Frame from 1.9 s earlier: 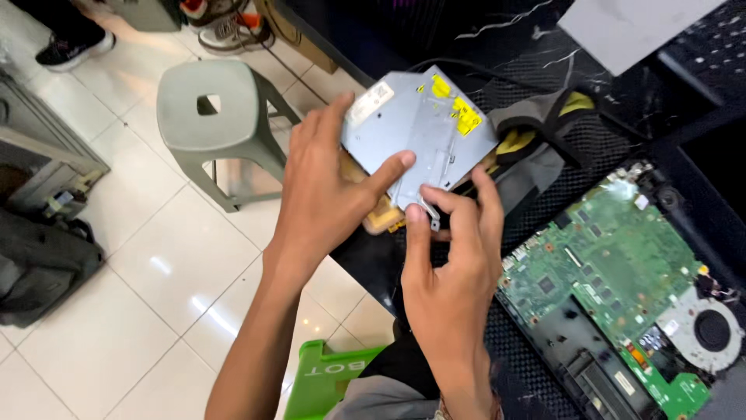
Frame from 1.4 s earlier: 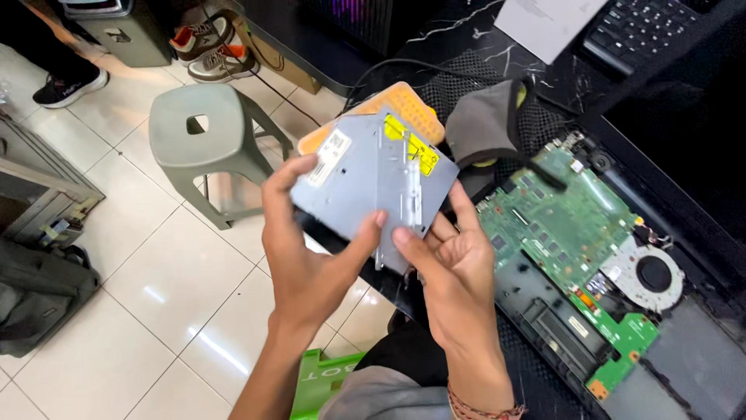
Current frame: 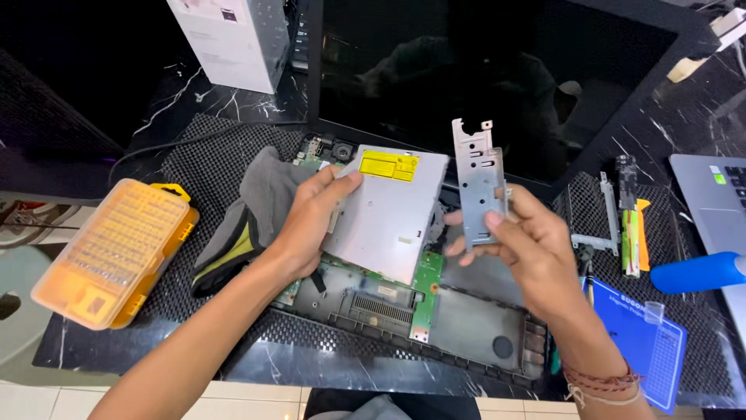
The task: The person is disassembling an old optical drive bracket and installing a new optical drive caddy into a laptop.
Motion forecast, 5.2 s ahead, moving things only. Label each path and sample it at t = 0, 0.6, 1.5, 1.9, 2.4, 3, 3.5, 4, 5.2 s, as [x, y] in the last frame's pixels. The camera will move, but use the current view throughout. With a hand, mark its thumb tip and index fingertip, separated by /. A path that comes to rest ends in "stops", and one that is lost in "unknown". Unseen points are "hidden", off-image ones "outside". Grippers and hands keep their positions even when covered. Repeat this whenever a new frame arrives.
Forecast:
silver optical drive with yellow label: [385, 212] [381, 189] [376, 179] [386, 238] [378, 238] [391, 250] [391, 246] [390, 245] [402, 262]
perforated metal bracket: [481, 187] [463, 200] [486, 205] [509, 197] [457, 219] [431, 200] [424, 195] hidden [438, 240]
left hand: [358, 176]/[362, 183] [359, 199]/[351, 181] [356, 203]/[350, 181] [364, 222]/[345, 215] [349, 196]/[361, 189] [365, 214]/[368, 203] [361, 212]/[365, 203] [379, 242]/[358, 210] [403, 291]/[422, 283]
right hand: [485, 217]/[465, 196] [489, 217]/[456, 200] [473, 236]/[471, 194] [508, 229]/[496, 204] [470, 247]/[446, 228] [454, 271]/[437, 246] [453, 272]/[434, 247] [455, 272]/[435, 247] [471, 234]/[434, 200]

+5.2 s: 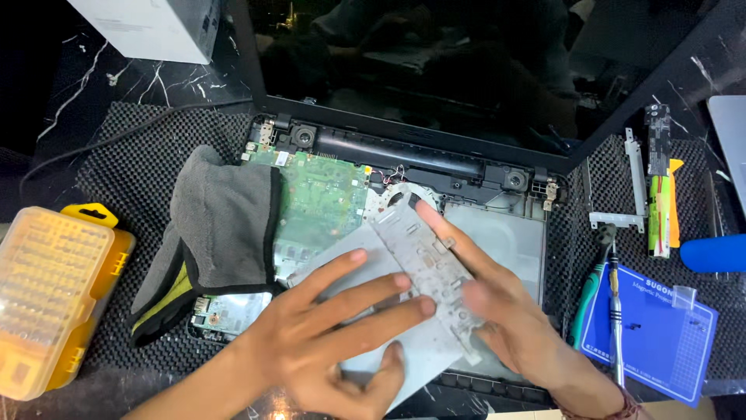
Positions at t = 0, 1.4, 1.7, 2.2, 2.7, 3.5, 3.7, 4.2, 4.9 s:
silver optical drive with yellow label: [379, 309] [422, 289] [419, 290] [423, 291] [433, 279] [592, 301] [600, 308] [600, 306] [618, 314]
perforated metal bracket: [427, 271] [422, 308] [422, 309] [426, 306] [510, 276] [662, 320] [672, 324] [674, 325] [696, 336]
left hand: [383, 345]/[408, 334] [392, 299]/[390, 284] [389, 301]/[391, 286] [414, 305]/[423, 284] [420, 304]/[426, 292] [563, 320]/[602, 310] [570, 326]/[606, 313] [573, 333]/[602, 310] [591, 344]/[620, 323]
right hand: [471, 275]/[420, 206] [478, 293]/[469, 268] [478, 297]/[468, 270] [472, 297]/[463, 265] [548, 305]/[550, 271] [727, 340]/[714, 315] [700, 343]/[687, 324] [667, 342]/[656, 326] [675, 355]/[661, 339]

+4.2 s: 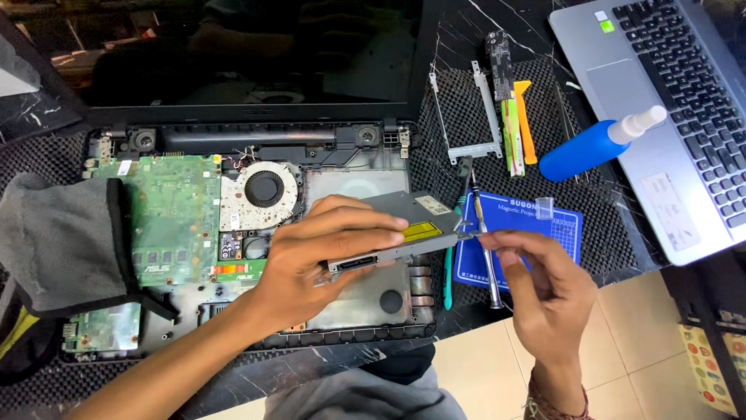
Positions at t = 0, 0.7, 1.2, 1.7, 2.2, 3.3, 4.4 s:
silver optical drive with yellow label: [403, 233] [407, 236] [532, 263] [564, 266] [557, 260] [516, 243] [509, 237]
perforated metal bracket: [464, 233] [471, 238] [604, 281] [626, 275] [619, 270] hidden hidden
left hand: [390, 264]/[399, 236] [394, 270]/[403, 243] [488, 274]/[531, 277] [522, 276]/[563, 275] [528, 279]/[556, 267] [514, 262]/[528, 226] [511, 260]/[521, 223]
right hand: [506, 253]/[496, 240] [512, 262]/[500, 251] [586, 276]/[589, 268] [592, 258]/[622, 243] [586, 239]/[595, 227] [556, 251]/[590, 273] [556, 240]/[579, 268]

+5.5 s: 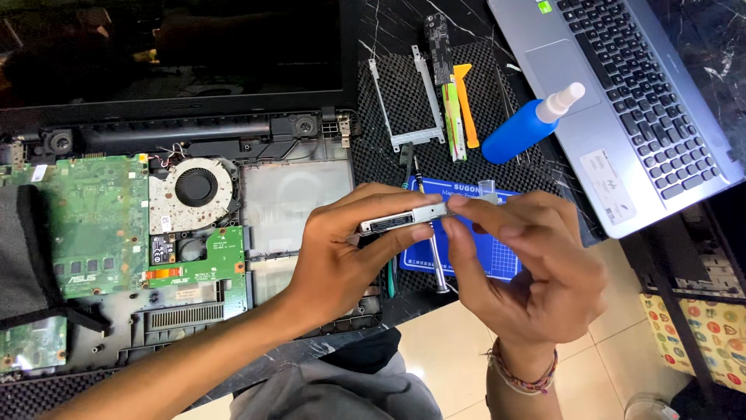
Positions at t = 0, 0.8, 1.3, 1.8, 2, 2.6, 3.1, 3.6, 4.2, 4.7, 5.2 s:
silver optical drive with yellow label: [424, 213] [426, 217] [423, 214] [422, 211] [422, 211] [420, 207] [420, 206] [420, 205] [420, 204] [420, 204] [414, 193]
tiny screw: [448, 210] [452, 211] [447, 206] [446, 203] [445, 202] [445, 198] [446, 198] [445, 197] [441, 198] [444, 198] [433, 184]
left hand: [426, 233]/[433, 198] [430, 240]/[435, 201] [427, 234]/[434, 198] [426, 231]/[433, 195] [426, 231]/[433, 195] [423, 228]/[429, 193] [423, 226]/[427, 193] [424, 226]/[428, 189] [424, 225]/[428, 190] [423, 225]/[426, 189] [413, 214]/[417, 178]
right hand: [449, 218]/[491, 242] [469, 216]/[527, 214] [463, 207]/[512, 193] [458, 207]/[504, 191] [457, 203]/[505, 190] [461, 195]/[506, 179] [463, 197]/[505, 183] [457, 200]/[494, 192] [457, 205]/[499, 189] [456, 202]/[500, 188] [462, 263]/[479, 257]

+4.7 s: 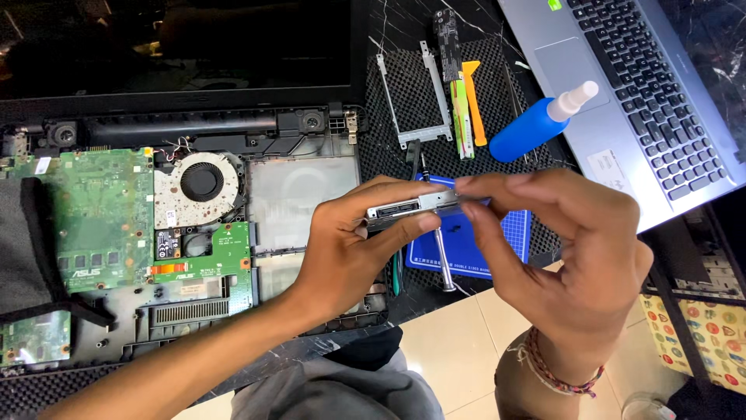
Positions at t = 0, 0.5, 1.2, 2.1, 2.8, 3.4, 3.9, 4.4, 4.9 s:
silver optical drive with yellow label: [431, 202] [426, 191] [419, 190] [417, 188] [419, 189] [417, 185] stops
silver precision screwdriver: [438, 237] [438, 237] [446, 235] [697, 293] [609, 54] [590, 64] [596, 64] [621, 61] [615, 62]
tiny screw: [458, 196] [445, 181] [436, 179] stops
left hand: [434, 223]/[438, 187] [424, 212]/[428, 176] [416, 208]/[420, 175] [413, 206]/[416, 172] [418, 210]/[423, 176] [412, 204]/[415, 173] stops
right hand: [469, 200]/[516, 186] [471, 262]/[489, 255] [436, 263]/[442, 237] [663, 281]/[647, 271] outside [596, 50]/outside [598, 36]/outside [632, 39]/outside [618, 37]/outside

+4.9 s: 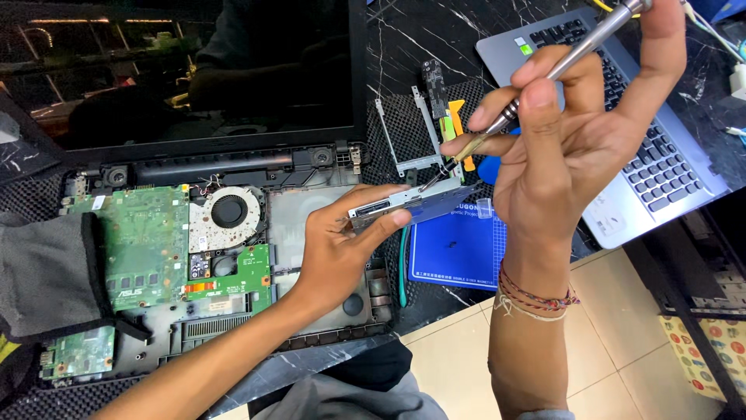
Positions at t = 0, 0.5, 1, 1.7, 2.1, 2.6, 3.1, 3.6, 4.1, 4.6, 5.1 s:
silver precision screwdriver: [525, 98] [523, 99] [526, 105] [472, 95] [452, 101] [456, 99] [457, 104] [462, 107] [451, 110] [436, 109] [438, 104]
right hand: [534, 81]/[657, 16] [532, 83]/[655, 20] [508, 92]/[666, 7] [458, 112]/[549, 37] [405, 125]/[491, 32] [423, 108]/outside [415, 117]/[509, 23] [426, 116]/[525, 22] [400, 120]/[496, 33] [395, 119]/[477, 43] [399, 121]/[480, 41]

